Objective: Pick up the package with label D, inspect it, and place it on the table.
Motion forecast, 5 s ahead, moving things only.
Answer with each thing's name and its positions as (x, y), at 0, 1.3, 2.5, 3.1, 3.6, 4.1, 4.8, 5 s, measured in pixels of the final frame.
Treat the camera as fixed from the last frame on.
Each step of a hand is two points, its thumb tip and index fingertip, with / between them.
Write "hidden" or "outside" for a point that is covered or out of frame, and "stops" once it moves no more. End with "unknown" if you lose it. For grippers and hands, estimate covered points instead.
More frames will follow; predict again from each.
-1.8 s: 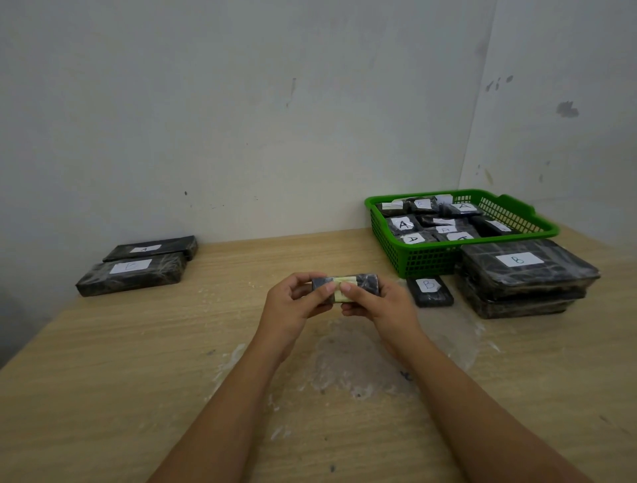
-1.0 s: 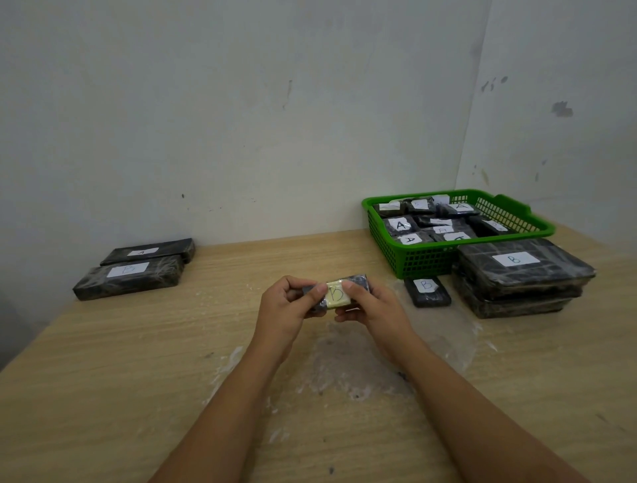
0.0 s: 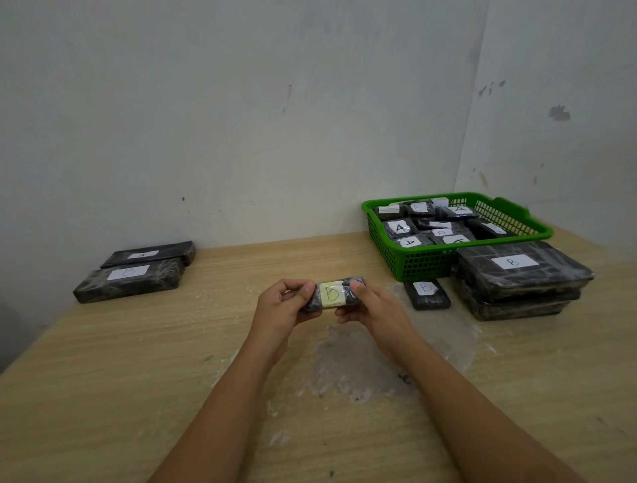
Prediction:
left hand: (310, 287)/(313, 288) (319, 282)/(322, 284) (328, 284)/(327, 282) (318, 280)/(321, 280) (315, 280)/(318, 284) (324, 285)/(320, 283) (325, 292)/(323, 289) (326, 289)/(320, 282)
right hand: (351, 283)/(335, 288) (354, 277)/(349, 279) (348, 292)/(354, 282) (357, 279)/(349, 280) (352, 278)/(344, 285) (348, 286)/(346, 285) (345, 293)/(342, 287) (346, 287)/(346, 278)

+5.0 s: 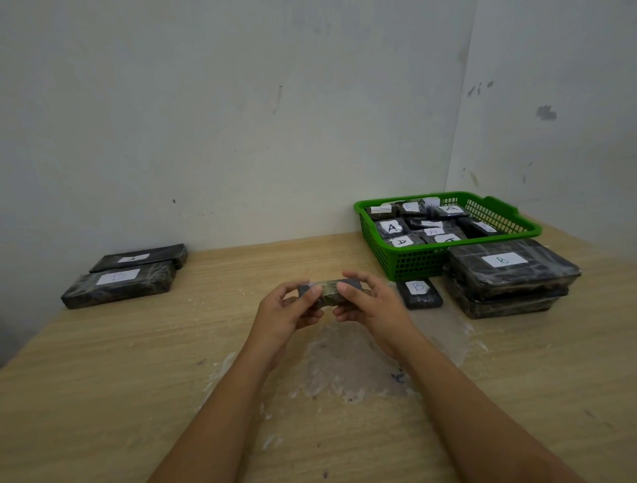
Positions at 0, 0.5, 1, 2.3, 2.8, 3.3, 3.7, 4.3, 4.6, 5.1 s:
small black wrapped package with yellow label: (329, 293) (333, 292) (331, 289) (321, 293) (322, 292) (327, 291) (327, 292) (318, 298) (318, 303) (327, 307)
left hand: (318, 290)/(312, 283) (323, 289)/(321, 293) (319, 289)/(323, 293) (307, 272)/(321, 280) (317, 282)/(320, 292) (322, 283)/(323, 288) (321, 285)/(323, 288) (319, 282)/(317, 274) (318, 300)/(310, 280) (324, 292)/(326, 285)
right hand: (338, 288)/(339, 278) (339, 285)/(340, 285) (337, 287)/(342, 283) (328, 297)/(334, 284) (331, 281)/(319, 286) (333, 286)/(323, 289) (334, 287)/(324, 289) (327, 302)/(324, 286) (325, 306)/(325, 279) (337, 292)/(333, 281)

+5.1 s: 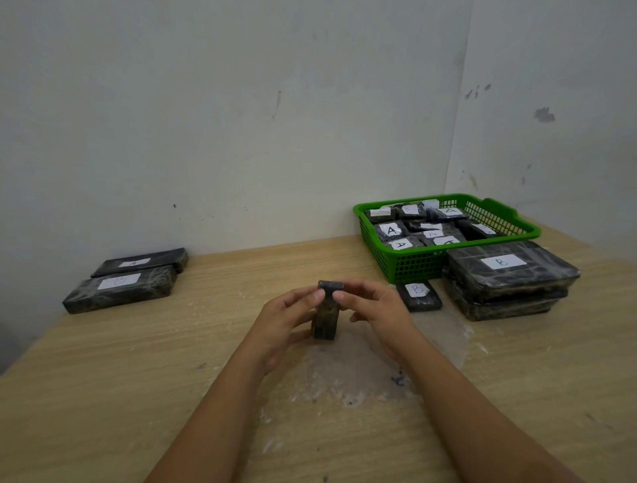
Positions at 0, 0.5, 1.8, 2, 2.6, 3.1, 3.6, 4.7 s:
small black wrapped package with yellow label: (326, 311) (324, 304) (332, 300) (322, 307) (319, 310) (325, 311) (339, 311) (354, 301)
left hand: (323, 296)/(326, 289) (318, 290)/(324, 294) (328, 292)/(326, 285) (307, 279)/(315, 281) (311, 301)/(303, 287) (317, 306)/(310, 295) (336, 317)/(330, 297) (331, 314)/(332, 298)
right hand: (336, 296)/(333, 285) (329, 293)/(326, 290) (334, 295)/(326, 288) (328, 317)/(325, 286) (327, 319)/(329, 299) (330, 314)/(335, 303) (341, 305)/(347, 285) (368, 290)/(376, 289)

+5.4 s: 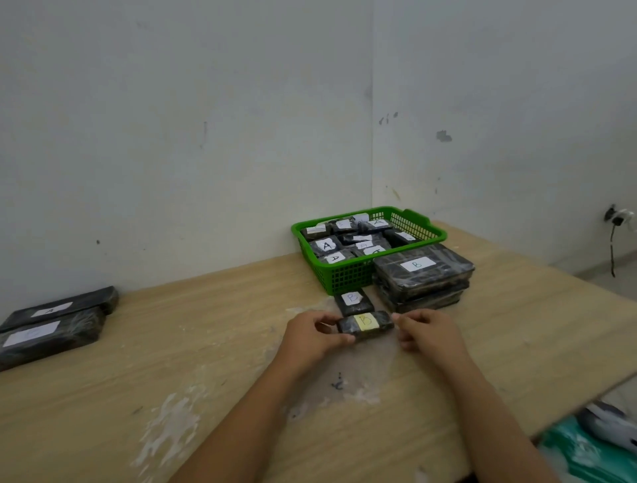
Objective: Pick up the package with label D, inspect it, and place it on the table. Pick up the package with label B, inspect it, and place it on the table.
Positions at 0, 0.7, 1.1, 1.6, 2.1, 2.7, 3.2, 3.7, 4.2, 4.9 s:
long black wrapped package with white B label: (40, 340) (40, 340) (40, 340) (40, 340) (46, 340) (42, 337) (179, 321) (245, 317) (245, 320) (248, 323)
left hand: (355, 339)/(342, 316) (335, 330)/(324, 315) (213, 354)/(217, 343) (66, 383)/(66, 376) outside (12, 341)/outside (152, 335)/(124, 326) (232, 330)/(195, 320) (233, 331)/(198, 319) (224, 319)/(203, 315)
right hand: (393, 316)/(398, 322) (398, 318)/(399, 322) (271, 331)/(273, 314) (113, 363)/(124, 344) (108, 363)/(113, 343) (110, 363)/(122, 339) (205, 317)/(217, 310) (257, 320)/(279, 301) (248, 321)/(280, 298) (246, 314)/(280, 302)

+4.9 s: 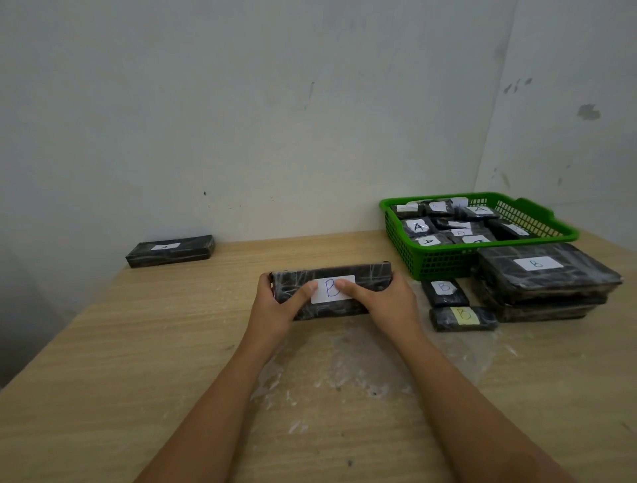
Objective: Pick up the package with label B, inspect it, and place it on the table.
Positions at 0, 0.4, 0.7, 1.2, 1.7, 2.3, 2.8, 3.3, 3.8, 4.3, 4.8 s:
long black wrapped package with white B label: (332, 291) (326, 288) (318, 283) (313, 280) (322, 283) (324, 289) (324, 287) (323, 289) (333, 293) (329, 295) (314, 283)
left hand: (314, 282)/(292, 275) (305, 276)/(290, 276) (286, 275)/(284, 274) (282, 280)/(280, 271) (300, 294)/(284, 274) (313, 306)/(289, 276) (297, 279)/(290, 272) (296, 276)/(292, 273) (309, 279)/(298, 276) (325, 295)/(293, 277) (308, 286)/(278, 273)
right hand: (336, 281)/(366, 276) (353, 266)/(365, 273) (358, 264)/(359, 270) (349, 285)/(353, 271) (337, 295)/(356, 270) (332, 296)/(358, 275) (345, 277)/(357, 269) (342, 280)/(358, 272) (338, 278)/(366, 275) (329, 285)/(363, 277) (334, 287)/(363, 247)

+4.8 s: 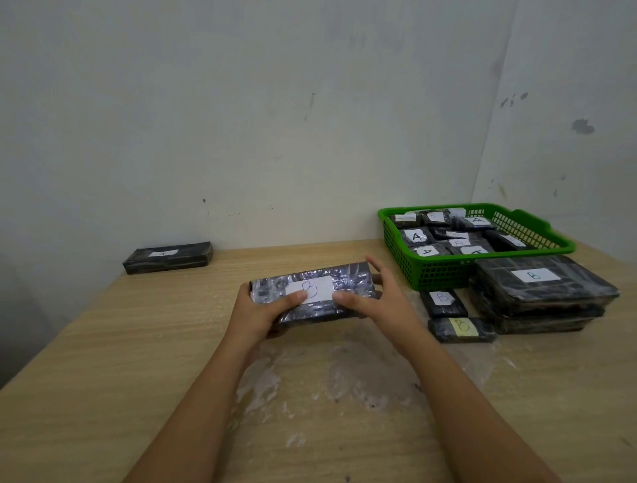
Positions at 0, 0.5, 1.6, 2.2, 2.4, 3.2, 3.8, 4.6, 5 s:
long black wrapped package with white B label: (313, 293) (326, 293) (328, 289) (330, 294) (331, 294) (329, 289) (325, 283) (327, 288) (328, 295)
left hand: (307, 296)/(276, 281) (295, 285)/(288, 281) (298, 288)/(294, 287) (318, 297)/(293, 292) (317, 296)/(294, 292) (292, 284)/(291, 288) (281, 279)/(290, 281) (272, 270)/(291, 280) (279, 275)/(295, 287)
right hand: (333, 297)/(362, 256) (356, 283)/(364, 266) (356, 281)/(362, 277) (342, 290)/(367, 277) (343, 289)/(367, 280) (359, 280)/(366, 276) (382, 264)/(372, 273) (382, 261)/(367, 277) (372, 261)/(360, 271)

